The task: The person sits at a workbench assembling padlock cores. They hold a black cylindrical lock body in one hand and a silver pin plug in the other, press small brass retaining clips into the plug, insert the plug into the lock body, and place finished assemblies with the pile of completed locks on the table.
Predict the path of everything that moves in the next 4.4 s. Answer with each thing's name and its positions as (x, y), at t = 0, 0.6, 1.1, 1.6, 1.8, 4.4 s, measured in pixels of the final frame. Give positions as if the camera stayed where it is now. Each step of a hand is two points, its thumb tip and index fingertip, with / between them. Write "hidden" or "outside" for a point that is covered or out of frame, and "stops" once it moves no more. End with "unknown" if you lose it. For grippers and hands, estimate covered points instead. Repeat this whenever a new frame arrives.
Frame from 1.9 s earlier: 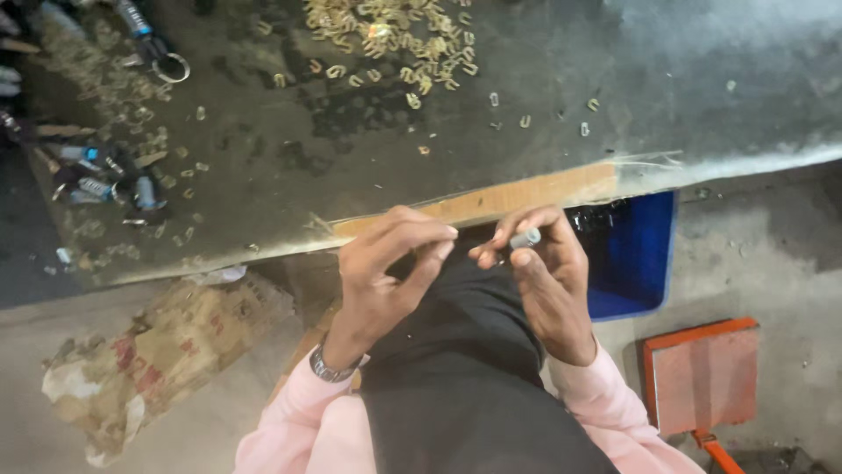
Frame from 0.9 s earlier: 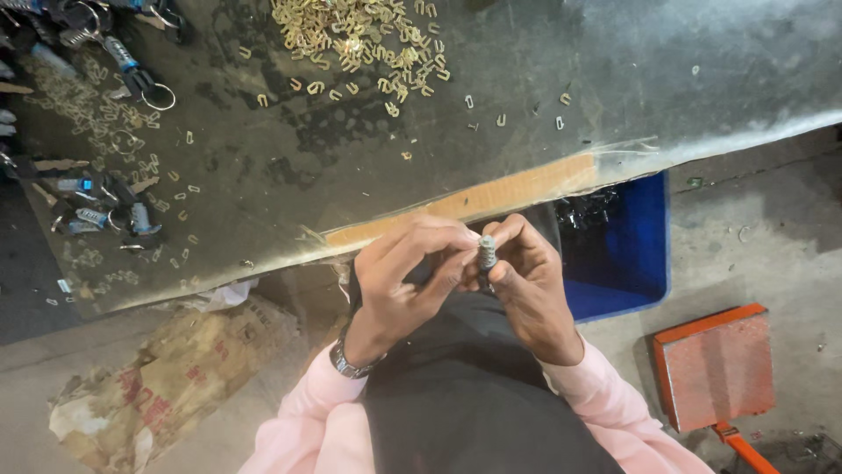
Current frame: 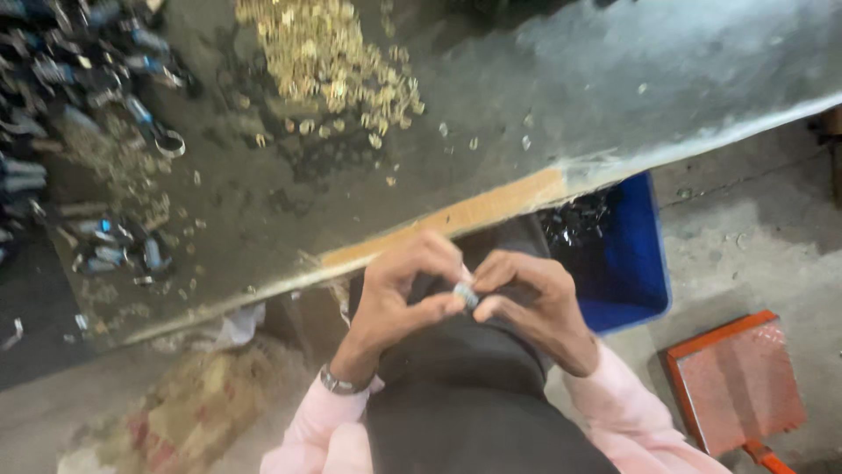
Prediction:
silver lock plug with blue band and keys: (466, 294) (405, 280) (396, 261) (437, 268) (450, 272) hidden
black cylindrical lock body: hidden hidden (478, 205) (478, 269) (479, 273) hidden
left hand: (464, 300)/(462, 276) (409, 293)/(413, 270) (374, 274)/(403, 269) (424, 272)/(427, 273) (430, 281)/(421, 274) (205, 105)/(181, 85)
right hand: (467, 312)/(479, 289) (465, 4)/outside (477, 214)/(490, 186) (496, 247)/(484, 256) (489, 242)/(478, 261) (432, 331)/(420, 291)

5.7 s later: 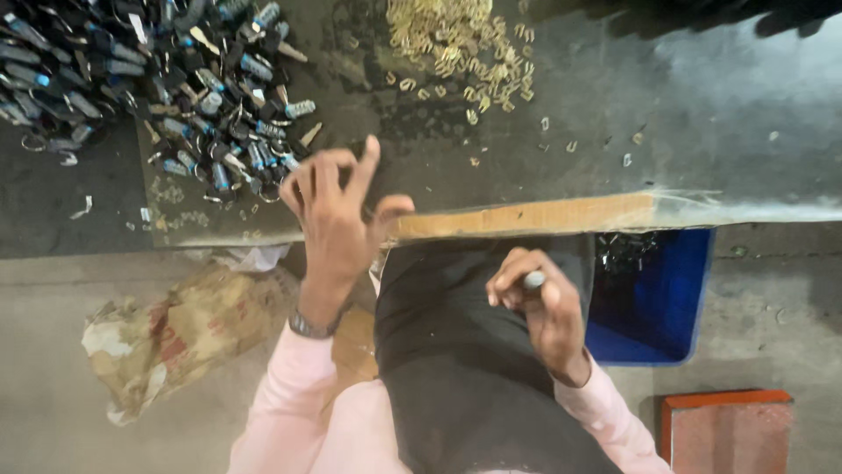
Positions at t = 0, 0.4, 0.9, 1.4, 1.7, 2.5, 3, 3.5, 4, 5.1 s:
silver lock plug with blue band and keys: (531, 282) (490, 274) (492, 295) (457, 280) (418, 262) (397, 282) (423, 295) (426, 264) (461, 284) (575, 319)
black cylindrical lock body: hidden hidden hidden hidden hidden hidden hidden hidden (528, 282) (613, 323)
left hand: (413, 204)/(373, 144) (411, 259)/(407, 251) (452, 281)/(453, 273) (430, 285)/(425, 279) (394, 259)/(382, 250) (387, 286)/(391, 267) (425, 308)/(429, 285) (407, 277)/(439, 248) (441, 286)/(451, 283) (413, 281)/(425, 255)
right hand: (542, 289)/(508, 289) (483, 287)/(481, 262) (487, 316)/(500, 290) (459, 300)/(468, 279) (416, 282)/(431, 262) (407, 298)/(417, 281) unknown

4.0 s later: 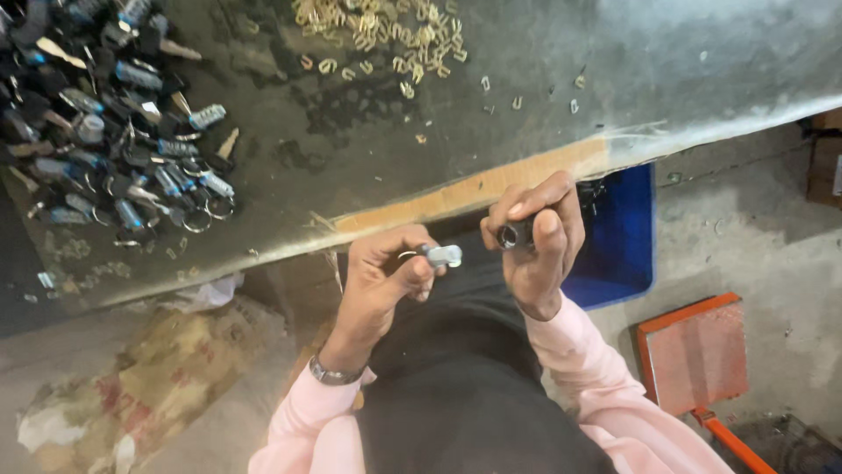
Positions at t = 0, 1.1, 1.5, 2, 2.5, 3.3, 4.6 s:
silver lock plug with blue band and keys: (443, 255) (564, 265) hidden hidden hidden hidden hidden
black cylindrical lock body: (516, 234) (603, 259) hidden hidden hidden hidden hidden
silver lock plug with blue band and keys: (207, 116) (207, 116) (232, 126) (392, 176) (551, 226) (491, 251) (474, 232)
left hand: (423, 263)/(432, 258) (392, 264)/(399, 231) (227, 144)/(225, 118) (407, 141)/(404, 84) (438, 208)/(414, 149) (441, 238)/(435, 221) (461, 232)/(459, 221)
right hand: (553, 218)/(526, 208) (573, 233)/(578, 244) (507, 257)/(511, 234) (490, 219)/(471, 231) (528, 243)/(550, 175) (485, 252)/(482, 214) (478, 246)/(482, 228)

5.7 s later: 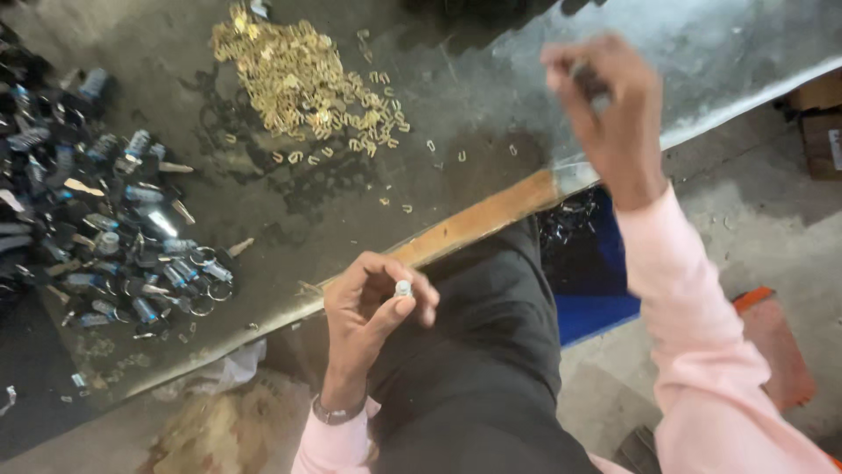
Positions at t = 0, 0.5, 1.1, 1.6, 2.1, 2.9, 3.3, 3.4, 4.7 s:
silver lock plug with blue band and keys: (403, 290) (375, 270) (433, 286) (461, 295) (572, 279) hidden hidden hidden hidden
black cylindrical lock body: hidden (545, 3) (505, 267) (486, 290) (600, 267) hidden hidden hidden hidden
silver lock plug with blue band and keys: (216, 270) (216, 270) (216, 270) (216, 270) (216, 270) (244, 265) (523, 239) (544, 249) (475, 276)
left hand: (408, 301)/(404, 283) (364, 286)/(383, 255) (420, 294)/(432, 290) (438, 309)/(436, 302) (354, 319)/(352, 296) (240, 239)/(227, 248) (456, 315)/(429, 276) (446, 290)/(415, 242) (445, 286)/(441, 278)
right hand: (552, 84)/(554, 68) (538, 34)/(577, 19) (539, 247)/(508, 243) (485, 265)/(484, 275) (562, 261)/(573, 258) outside (519, 259)/(495, 276) (524, 263)/(506, 275) (486, 287)/(482, 272)

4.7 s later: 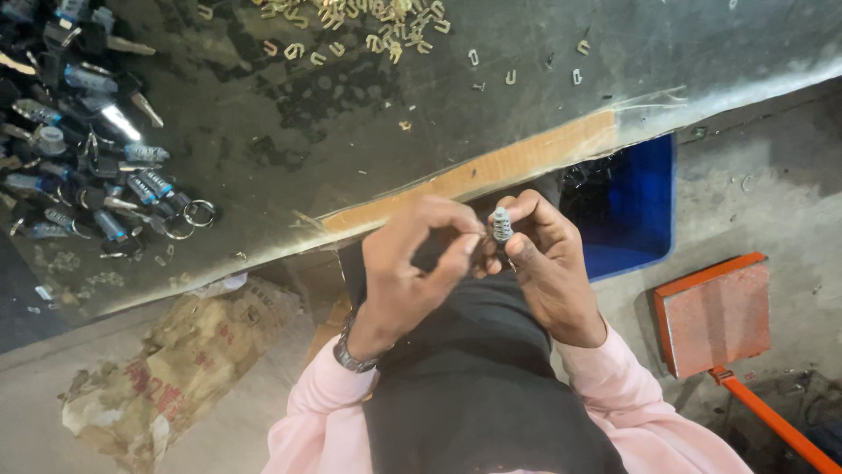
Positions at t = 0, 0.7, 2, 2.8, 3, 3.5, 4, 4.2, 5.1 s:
silver lock plug with blue band and keys: (501, 225) (492, 228) (426, 226) (438, 241) (455, 235) (468, 250) (588, 239) hidden hidden
black cylindrical lock body: hidden hidden hidden (514, 218) (498, 230) (490, 247) (625, 235) hidden hidden
silver lock plug with blue band and keys: (145, 154) (145, 154) (145, 154) (145, 154) (145, 154) (145, 154) (145, 154) (145, 154) (403, 176)
left hand: (467, 234)/(465, 226) (468, 231)/(462, 218) (406, 238)/(430, 212) (424, 250)/(438, 252) (438, 239)/(446, 233) (455, 260)/(459, 245) (400, 265)/(391, 239) (161, 213)/(139, 193) (298, 143)/(306, 113)
right hand: (515, 240)/(509, 220) (501, 241)/(502, 225) outside (542, 206)/(520, 200) (521, 214)/(510, 212) (497, 215)/(492, 231) (613, 211)/(609, 210) (641, 186)/(634, 174) (400, 200)/(392, 183)

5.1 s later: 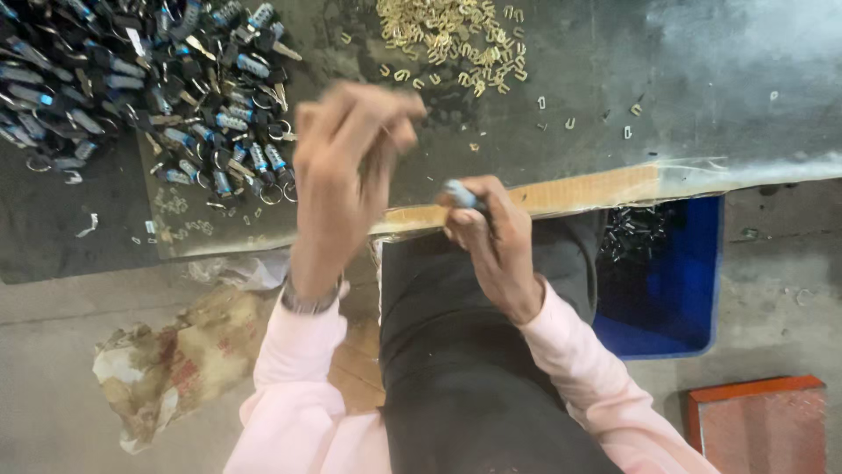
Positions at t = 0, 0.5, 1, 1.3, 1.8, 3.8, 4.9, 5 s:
silver lock plug with blue band and keys: (460, 195) (507, 228) (491, 233) (488, 239) (522, 234) (433, 221) (523, 262) (515, 275)
black cylindrical lock body: hidden hidden hidden hidden hidden hidden (548, 264) (531, 276)
left hand: (391, 138)/(406, 113) (381, 165)/(378, 130) (394, 240)/(388, 237) (445, 233)/(448, 215) (472, 226)/(475, 212) (410, 224)/(431, 194) (497, 265)/(495, 254) (497, 278)/(503, 265)
right hand: (458, 206)/(453, 192) (516, 238)/(493, 229) (486, 248)/(496, 230) (489, 247)/(488, 233) (533, 247)/(512, 228) unknown

